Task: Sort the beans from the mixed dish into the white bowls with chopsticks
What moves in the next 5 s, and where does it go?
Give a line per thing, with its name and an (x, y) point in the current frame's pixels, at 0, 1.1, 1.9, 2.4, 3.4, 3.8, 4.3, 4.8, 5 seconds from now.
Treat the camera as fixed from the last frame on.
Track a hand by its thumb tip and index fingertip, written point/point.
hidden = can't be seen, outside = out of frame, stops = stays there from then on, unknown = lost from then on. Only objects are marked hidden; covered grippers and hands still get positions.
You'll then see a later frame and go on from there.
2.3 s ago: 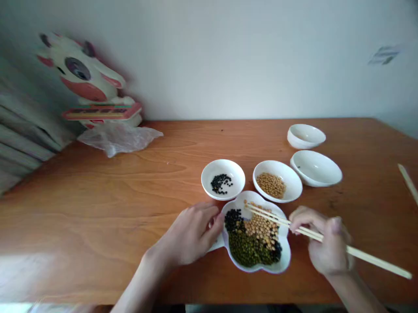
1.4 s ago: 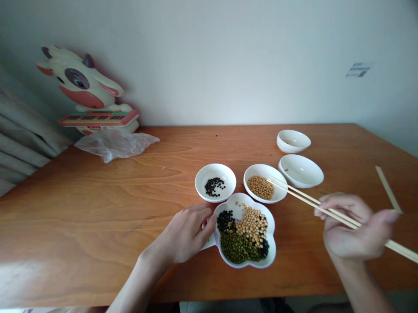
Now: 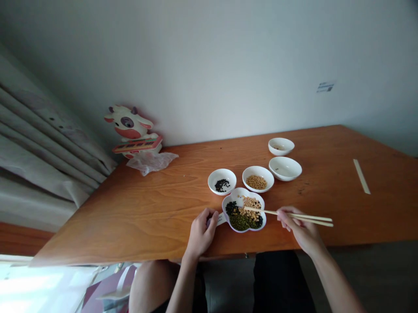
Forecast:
pair of wooden chopsticks: (288, 216) hidden (299, 212) (301, 211) (300, 214) (305, 218) (303, 223) (285, 218) (282, 214)
left hand: (217, 212)/(217, 220) (212, 208)/(214, 222) (222, 209)/(218, 221) (228, 204)/(218, 214) (227, 205)/(217, 214) (226, 206)/(217, 215) (226, 204)/(217, 214) stops

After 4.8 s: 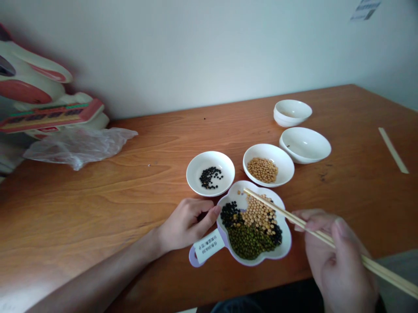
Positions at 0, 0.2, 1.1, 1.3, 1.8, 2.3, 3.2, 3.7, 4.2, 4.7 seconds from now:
pair of wooden chopsticks: (330, 241) (329, 236) (330, 236) (322, 228) (321, 223) (319, 218) (320, 221) (323, 222) (333, 229) (332, 228)
right hand: (340, 225)/(309, 230) (347, 222)/(309, 227) (358, 233)/(320, 231) (373, 224)/(314, 228) unknown

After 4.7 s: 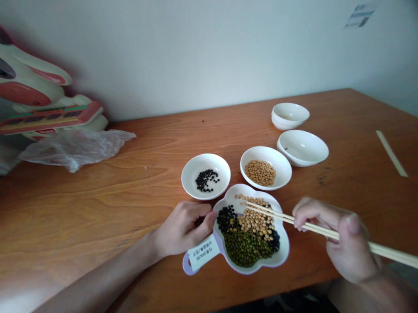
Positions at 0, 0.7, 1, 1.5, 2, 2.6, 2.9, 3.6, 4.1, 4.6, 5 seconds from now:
pair of wooden chopsticks: (330, 233) (331, 233) (351, 220) (347, 215) (332, 224) (327, 222) (324, 220) (313, 219) (353, 221) (333, 230) (317, 227)
right hand: (356, 222)/(301, 233) (336, 214)/(296, 232) outside/(331, 220) (416, 197)/(322, 216) (340, 207)/(295, 226) (329, 202)/(289, 223) (327, 200)/(289, 222) (317, 201)/(280, 221) (405, 199)/(316, 215) (344, 212)/(291, 225) (314, 208)/(280, 223)

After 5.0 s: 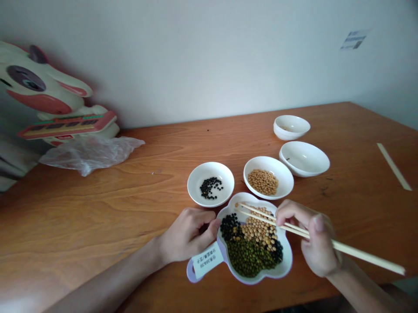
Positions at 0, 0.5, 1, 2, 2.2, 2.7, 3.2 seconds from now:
pair of wooden chopsticks: (319, 238) (318, 236) (314, 240) (332, 256) (333, 249) (336, 246) (327, 250)
right hand: (315, 219)/(282, 233) (314, 214)/(284, 234) (298, 218)/(279, 233) (321, 229)/(292, 243) (313, 221)/(293, 239) (323, 213)/(297, 241) (312, 220)/(288, 245)

